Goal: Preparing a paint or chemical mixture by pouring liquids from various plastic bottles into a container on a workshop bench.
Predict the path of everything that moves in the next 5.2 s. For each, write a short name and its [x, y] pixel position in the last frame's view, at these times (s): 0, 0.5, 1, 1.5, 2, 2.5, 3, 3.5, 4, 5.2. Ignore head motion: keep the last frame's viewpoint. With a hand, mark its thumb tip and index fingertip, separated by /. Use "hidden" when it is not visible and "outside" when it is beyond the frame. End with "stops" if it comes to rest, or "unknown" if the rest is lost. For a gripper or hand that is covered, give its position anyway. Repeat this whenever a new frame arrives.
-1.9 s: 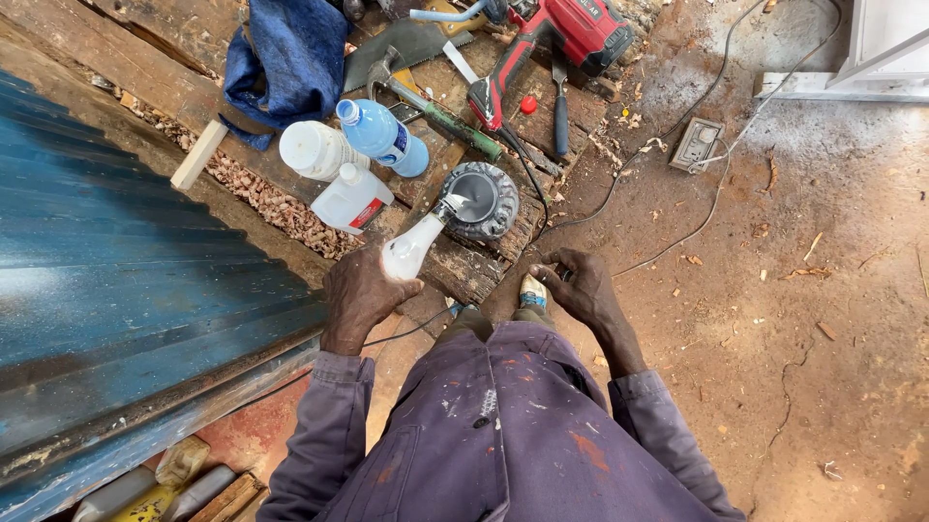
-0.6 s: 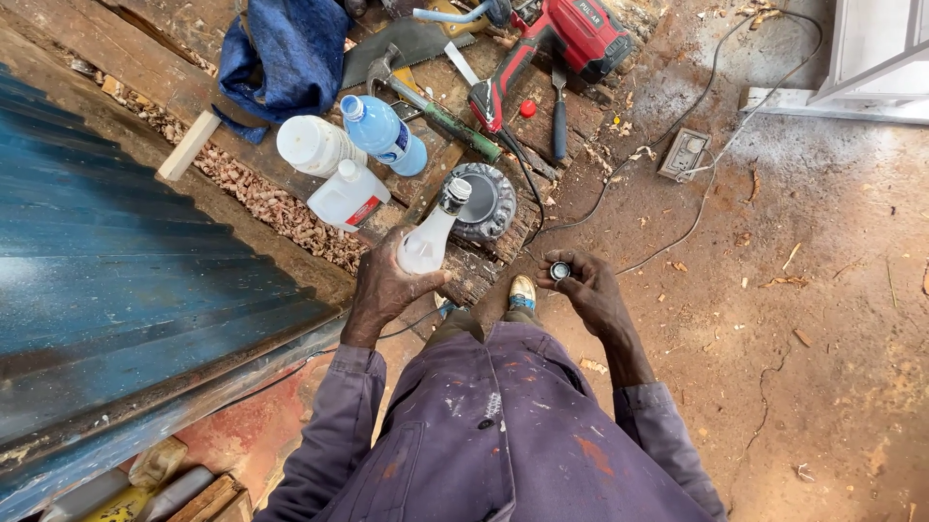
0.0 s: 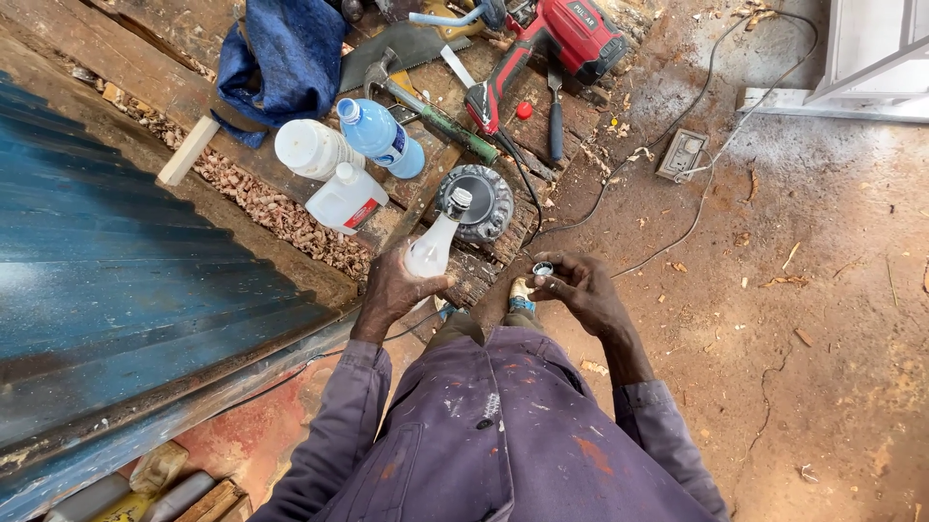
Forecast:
clear glass bottle: [434, 242] [437, 245] [437, 252] [430, 254] [417, 258] [424, 254] [437, 281] [449, 292] [466, 314] [511, 323]
small dark metal bottle cap: [543, 270] [519, 244] [458, 215] [452, 221] [443, 220] [468, 221] [446, 257] [464, 277] [497, 305] [544, 320]
left hand: [456, 282]/[429, 248] [462, 282]/[435, 245] [462, 285]/[439, 241] [452, 289]/[432, 245] [452, 281]/[429, 241] [439, 273]/[415, 234] [453, 310]/[438, 253] [464, 322]/[443, 263] [474, 346]/[471, 303] [513, 364]/[503, 285]
right hand: [538, 281]/[535, 256] [523, 257]/[529, 226] [491, 207]/[472, 195] [486, 217]/[465, 205] [476, 216]/[469, 201] [490, 193]/[522, 215] [475, 249]/[497, 242] [490, 267]/[516, 261] [510, 276]/[539, 278] [553, 268]/[566, 296]

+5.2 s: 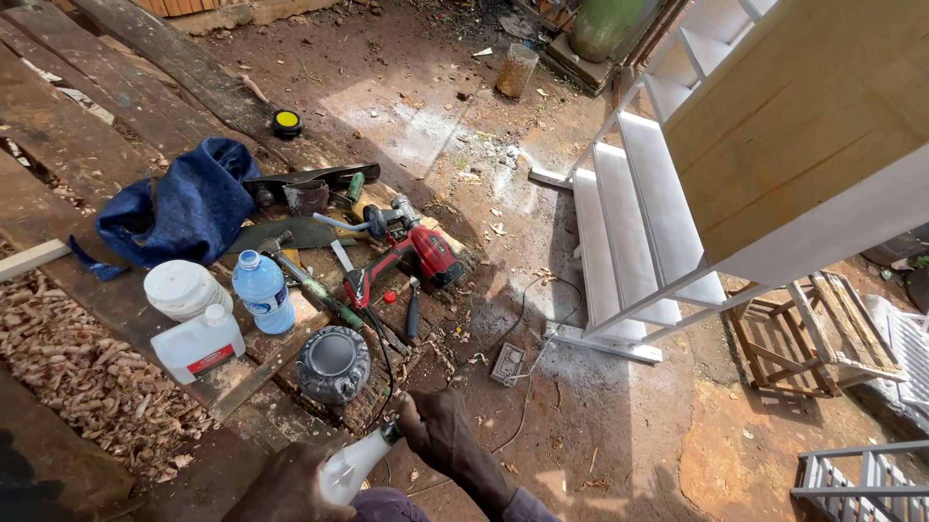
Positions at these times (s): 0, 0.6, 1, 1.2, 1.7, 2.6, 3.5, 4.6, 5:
clear glass bottle: [356, 461] [346, 477] [305, 471] [230, 457] [44, 356] [109, 297] stops
small dark metal bottle cap: [392, 432] [367, 443] [307, 432] [209, 423] outside [83, 271] [75, 260] stops
white plastic jug with red label: [199, 345] [199, 345] [199, 345] [199, 345] [199, 345] [199, 345] [224, 404] [235, 437] [242, 433]
left hand: [348, 521]/[351, 434] [339, 516]/[344, 449] [288, 496]/[290, 446] [227, 486]/[218, 447] [47, 340]/[67, 341] [137, 315]/[100, 287] [205, 407]/[188, 405] [210, 436]/[196, 428] [223, 431]/[206, 418]
right hand: [402, 401]/[409, 431] [374, 411]/[398, 439] [325, 404]/[351, 439] [251, 415]/[303, 427] [237, 408]/[278, 424] [284, 427]/[311, 447] [221, 383]/[249, 386] [248, 410]/[261, 401] [253, 393]/[263, 410]

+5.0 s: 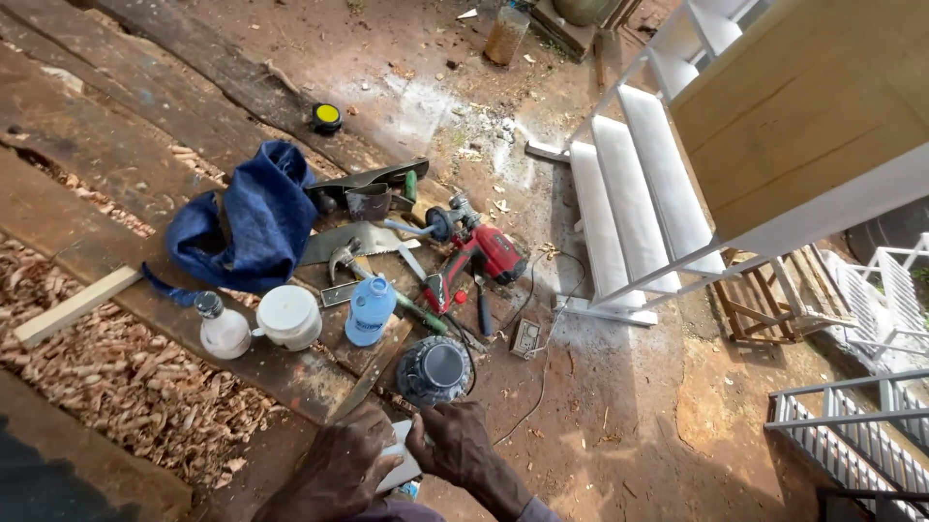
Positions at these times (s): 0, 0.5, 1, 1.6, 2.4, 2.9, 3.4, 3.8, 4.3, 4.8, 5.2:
white plastic jug with red label: [398, 455] [395, 470] [392, 443] [376, 434] [362, 411] [371, 410] [376, 429] [401, 440] [362, 384] stops
white plastic jug cap: hidden hidden hidden [447, 413] [416, 432] [399, 442] [416, 437] [464, 431] [397, 411] hidden hidden
left hand: [397, 459]/[383, 450] [394, 458]/[391, 435] [389, 435]/[366, 427] [381, 429]/[353, 438] [375, 423]/[365, 433] [375, 431]/[376, 439] [372, 440]/[355, 381] [405, 451]/[409, 385] [360, 394]/[341, 371] [365, 387]/[354, 374] [367, 383]/[350, 365]
right hand: [418, 421]/[430, 436] [417, 465]/[428, 423] [429, 438]/[411, 430] [443, 428]/[440, 404] [372, 459]/[381, 435] [375, 434]/[384, 441] [393, 445]/[397, 443] [430, 453]/[439, 450] [369, 402]/[373, 404] [371, 393]/[371, 410] [367, 361]/[388, 365]

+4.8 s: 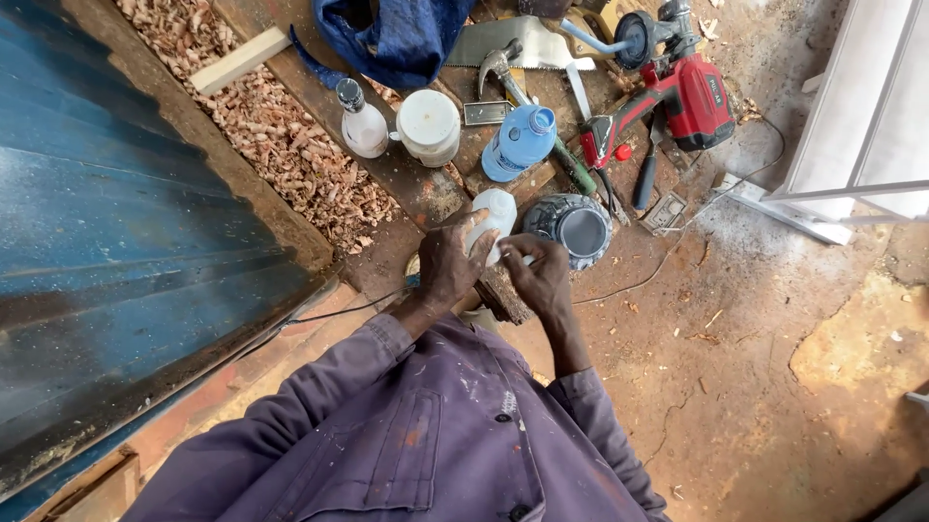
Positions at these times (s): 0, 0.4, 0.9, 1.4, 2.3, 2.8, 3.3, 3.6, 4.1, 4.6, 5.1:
white plastic jug with red label: [491, 222] [489, 221] [489, 218] [488, 220] [484, 234] [497, 236] [553, 273] [610, 290] [656, 304] [658, 277] [664, 274]
blue plastic water bottle: [518, 142] [518, 142] [518, 142] [518, 142] [518, 142] [518, 142] [518, 142] [518, 142] [536, 179] [541, 216] [537, 215]
left hand: [496, 232]/[486, 213] [500, 230]/[485, 204] [493, 227]/[487, 198] [494, 219]/[481, 203] [491, 224]/[470, 261] [513, 232]/[507, 254] [461, 248]/[452, 263] [540, 177]/[498, 94] [540, 208]/[540, 139] [554, 245]/[557, 176] [555, 242]/[556, 180]
right hand: [501, 241]/[496, 258] [503, 203]/[524, 213] [488, 205]/[521, 214] [540, 195]/[529, 216] [478, 278]/[509, 256] [492, 268]/[519, 246] [530, 299]/[580, 276] [580, 319]/[643, 298] [629, 333]/[689, 314] [643, 311]/[697, 282] [650, 302]/[707, 268]

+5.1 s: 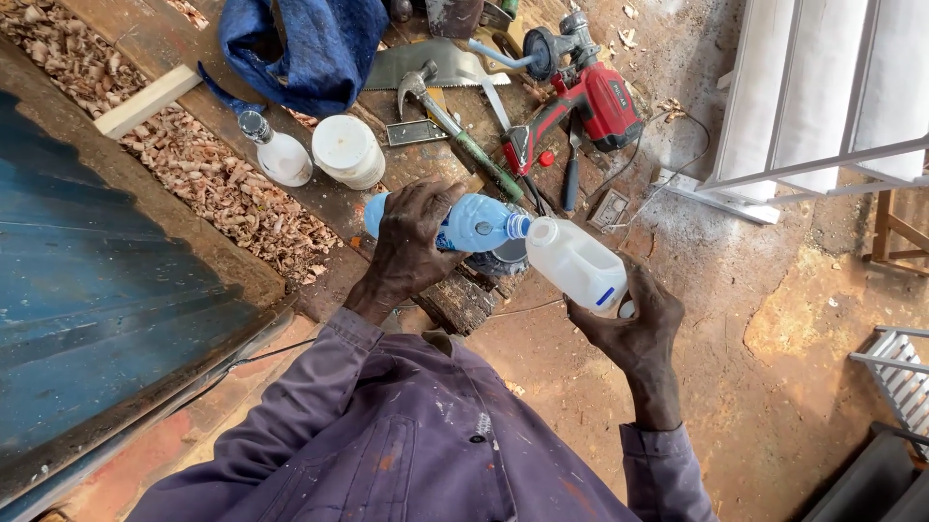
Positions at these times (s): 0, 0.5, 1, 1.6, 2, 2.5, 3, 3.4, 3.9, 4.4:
white plastic jug with red label: [576, 265] [573, 266] [577, 288] [601, 312] [597, 308] [582, 301] [567, 307] [566, 318] [576, 309] [576, 284]
white plastic jug cap: [627, 309] [618, 311] [618, 337] [636, 364] [629, 361] [618, 353] [608, 355] [606, 365] [615, 360] [620, 334]
blue plastic water bottle: [453, 222] [460, 231] [421, 222] [420, 178] [426, 184] [423, 183] [455, 187] [455, 187] [455, 187] [471, 195]
left hand: [477, 246]/[466, 186] [481, 259]/[475, 193] [433, 254]/[407, 184] [441, 199]/[396, 149] [441, 210]/[403, 160] [423, 221]/[389, 189] [569, 270]/[581, 254] [557, 275]/[553, 274] [388, 246]/[359, 232] [472, 211]/[452, 157]
right hand: [568, 294]/[612, 255] [562, 297]/[601, 261] [571, 315]/[608, 294] [590, 336]/[631, 324] [581, 333]/[621, 330] [564, 323]/[603, 316] [557, 330]/[596, 314] [561, 349]/[601, 322] [565, 340]/[603, 321] [565, 316]/[608, 286]

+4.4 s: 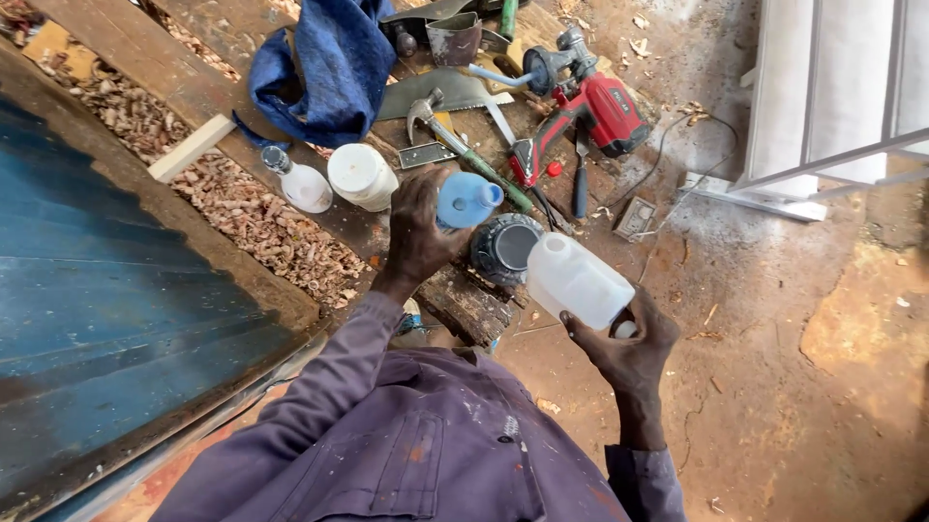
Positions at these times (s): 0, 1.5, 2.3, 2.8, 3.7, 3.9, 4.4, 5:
blue plastic water bottle: [463, 200] [455, 243] [450, 243] stops
left hand: [474, 219]/[449, 168] [487, 265]/[475, 208] [484, 263]/[469, 209] [484, 265]/[466, 211] stops
right hand: [568, 314]/[610, 282] [575, 308]/[617, 264] stops

